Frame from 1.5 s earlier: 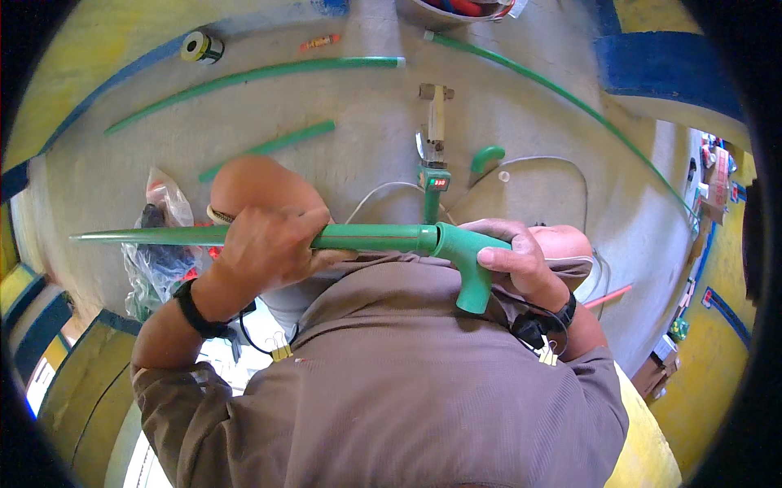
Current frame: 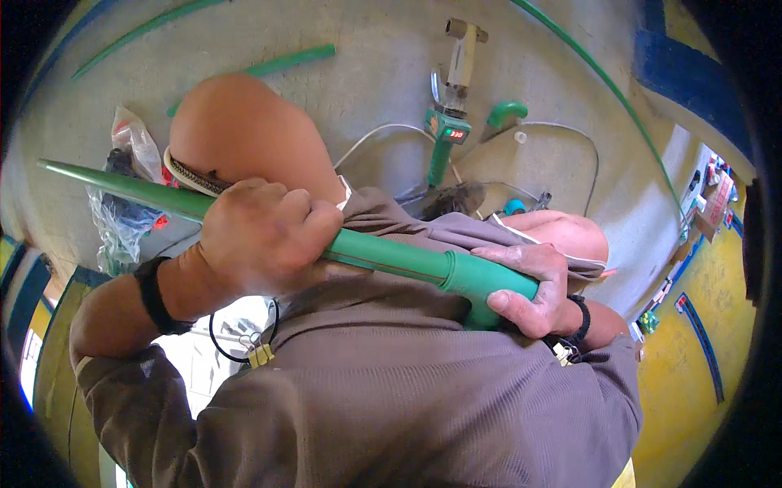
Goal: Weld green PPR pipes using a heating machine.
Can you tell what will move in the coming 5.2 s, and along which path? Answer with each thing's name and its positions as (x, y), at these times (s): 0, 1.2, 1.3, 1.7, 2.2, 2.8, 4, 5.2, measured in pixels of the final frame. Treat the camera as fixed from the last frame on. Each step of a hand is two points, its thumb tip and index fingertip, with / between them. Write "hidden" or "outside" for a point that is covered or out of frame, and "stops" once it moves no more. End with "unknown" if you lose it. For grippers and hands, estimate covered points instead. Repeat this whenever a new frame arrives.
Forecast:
long green pipe: (244, 221) (276, 218) (279, 217) (277, 227) (282, 227) (280, 228) (292, 218) (277, 203)
green Y-shaped pipe fitting: (486, 283) (536, 231) (508, 228) (522, 236) (512, 233) (511, 235) (526, 222) (514, 221)
left hand: (345, 261)/(316, 226) (273, 227)/(271, 199) (271, 225)/(277, 196) (282, 237)/(277, 205) (308, 239)/(271, 215) (306, 239)/(263, 223) (312, 230)/(296, 208) (325, 224)/(276, 201)
right hand: (493, 301)/(478, 254) (539, 254)/(551, 218) (576, 208)/(551, 189) (543, 202)/(515, 205) (525, 202)/(509, 209) (524, 205)/(510, 212) (558, 161)/(540, 197) (553, 147)/(539, 182)

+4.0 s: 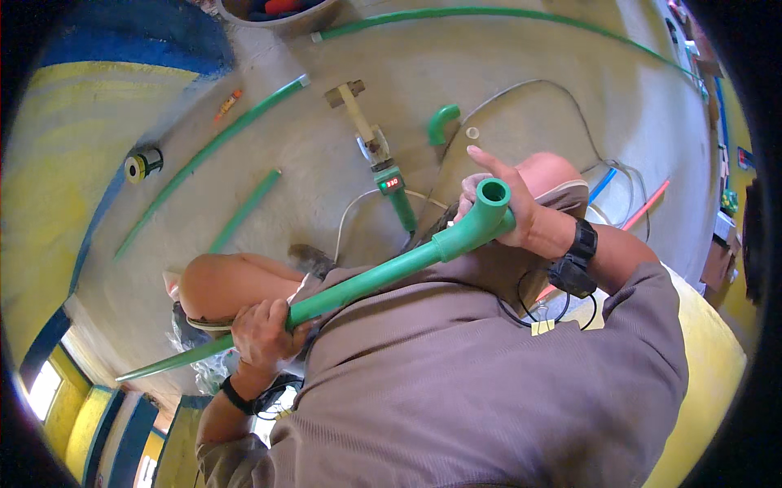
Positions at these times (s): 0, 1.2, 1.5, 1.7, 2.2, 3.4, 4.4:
long green pipe: (287, 316) (268, 312) (272, 313) (276, 316) (279, 321) (289, 324) (254, 312)
green Y-shaped pipe fitting: (477, 226) (468, 230) (473, 232) (476, 236) (474, 241) (469, 235) (513, 251)
left hand: (307, 319)/(286, 309) (307, 313)/(269, 310) (309, 314)/(270, 312) (312, 319)/(272, 315) (312, 323)/(274, 319) (312, 325)/(288, 313) (339, 305)/(321, 290)
right hand: (474, 147)/(476, 194) (465, 136)/(470, 180) (462, 140)/(472, 182) (466, 142)/(476, 185) (469, 147)/(474, 190) (474, 143)/(466, 191) (511, 174)/(481, 259)

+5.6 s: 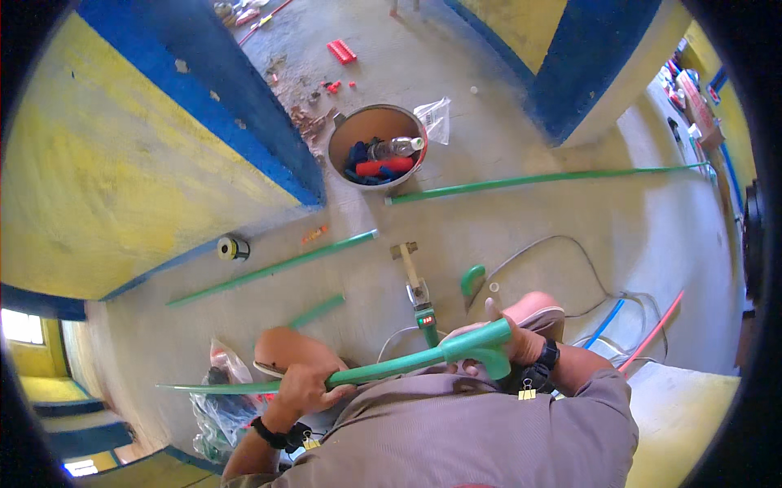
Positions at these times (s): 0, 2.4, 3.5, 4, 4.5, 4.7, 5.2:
long green pipe: (305, 382) (329, 365) (331, 386) (321, 383) (262, 329) (234, 238) (568, 162)
green Y-shaped pipe fitting: (479, 345) (462, 341) (478, 350) (480, 345) (439, 292) (374, 273) (398, 301)
left hand: (351, 390)/(341, 377) (331, 357)/(331, 348) (356, 394)/(339, 378) (362, 387)/(343, 374) (337, 334)/(304, 325) (357, 281)/(334, 260) (408, 293)/(408, 272)
right hand: (493, 295)/(441, 346) (477, 287)/(444, 326) (491, 279)/(472, 323) (484, 281)/(475, 318) (424, 303)/(416, 271) (362, 287)/(356, 257) (499, 204)/(508, 225)

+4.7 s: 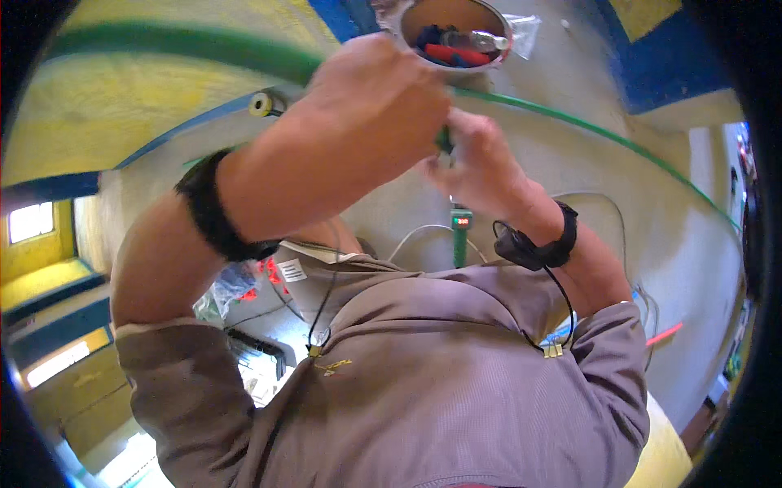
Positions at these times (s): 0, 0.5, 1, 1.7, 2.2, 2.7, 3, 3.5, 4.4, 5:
long green pipe: (281, 61) (684, 116) (680, 178) (444, 182) (560, 127) (522, 106) (537, 104) (558, 110) (565, 114) (570, 119)
green Y-shaped pipe fitting: (445, 139) (452, 186) (472, 193) (341, 261) (358, 269) (361, 194) (363, 176) (364, 168) (367, 165) (374, 169)
left hand: (422, 142)/(400, 111) (465, 180)/(469, 159) (485, 194)/(507, 170) (341, 196)/(339, 160) (361, 203)/(360, 169) (341, 189)/(344, 152) (332, 171)/(337, 117) (337, 162)/(306, 112) (343, 164)/(318, 115) (354, 169)/(331, 117)
right hand: (421, 154)/(424, 117) (604, 118)/(603, 146) (640, 142)/(636, 169) (616, 193)/(573, 202) (602, 197)/(565, 201) (506, 163)/(489, 176) (510, 149)/(501, 162) (536, 165)/(524, 176) (510, 161)/(507, 171) (502, 156)/(507, 166)

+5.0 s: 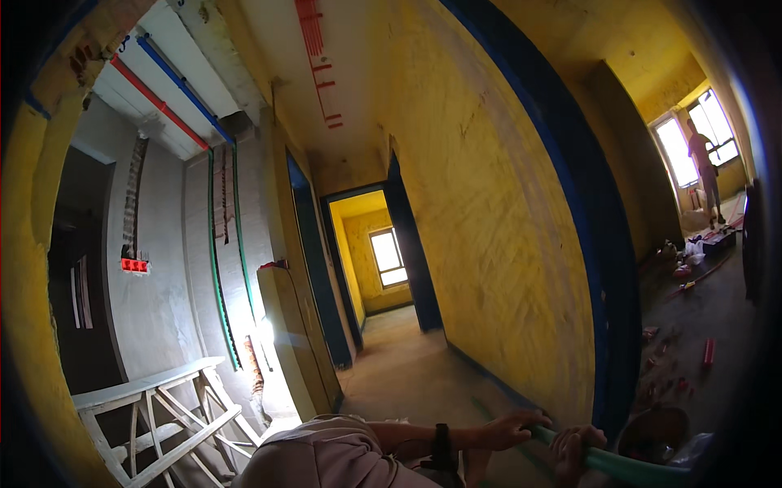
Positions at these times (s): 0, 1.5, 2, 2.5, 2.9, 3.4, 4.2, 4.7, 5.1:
long green pipe: (638, 473) (662, 447) (656, 456) (709, 287) (574, 208) (490, 81) (376, 120) hidden hidden
green Y-shaped pipe fitting: (538, 432) (576, 420) (583, 482) (626, 414) (545, 272) (465, 231) (366, 241) (346, 244) (332, 246)
short green pipe: hidden (533, 429) (494, 481) (499, 431) (375, 378) (237, 330) (219, 222) (223, 237) (228, 237)
left hand: (532, 436)/(548, 422) (494, 399)/(498, 399) outside (496, 447)/(502, 440) (395, 397)/(406, 391) (240, 357)/(247, 354) (237, 257)/(241, 252) (234, 266)/(237, 263) (246, 260)/(249, 259)
right hand: (571, 432)/(573, 451) (646, 425)/(634, 443) (648, 457)/(636, 478) (685, 329)/(690, 352) (573, 162)/(589, 178) (486, 139)/(496, 144) (385, 156)/(379, 168) (382, 198)/(386, 205) (337, 212)/(337, 219)

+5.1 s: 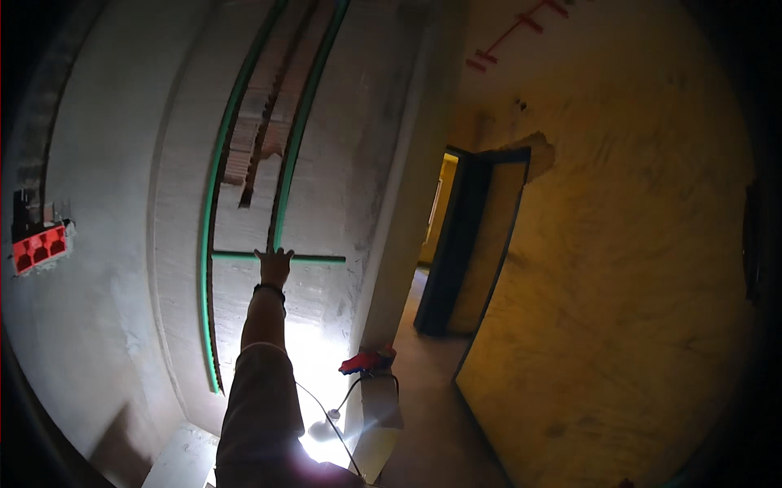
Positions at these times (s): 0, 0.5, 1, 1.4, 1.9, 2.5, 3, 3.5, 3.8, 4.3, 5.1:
short green pipe: (279, 256) (299, 254) (305, 256) (308, 254) (313, 253) (328, 258) (406, 336) (584, 478) outside hidden hidden
left hand: (284, 258)/(289, 254) (304, 259)/(315, 252) (308, 263)/(322, 254) (306, 259)/(320, 252) (307, 260)/(321, 252) (332, 250)/(338, 242) (302, 309)/(303, 293) (466, 440)/(475, 424) outside unknown
right hand: (617, 486)/outside (627, 466)/(617, 486) (625, 479)/outside outside outside outside unknown

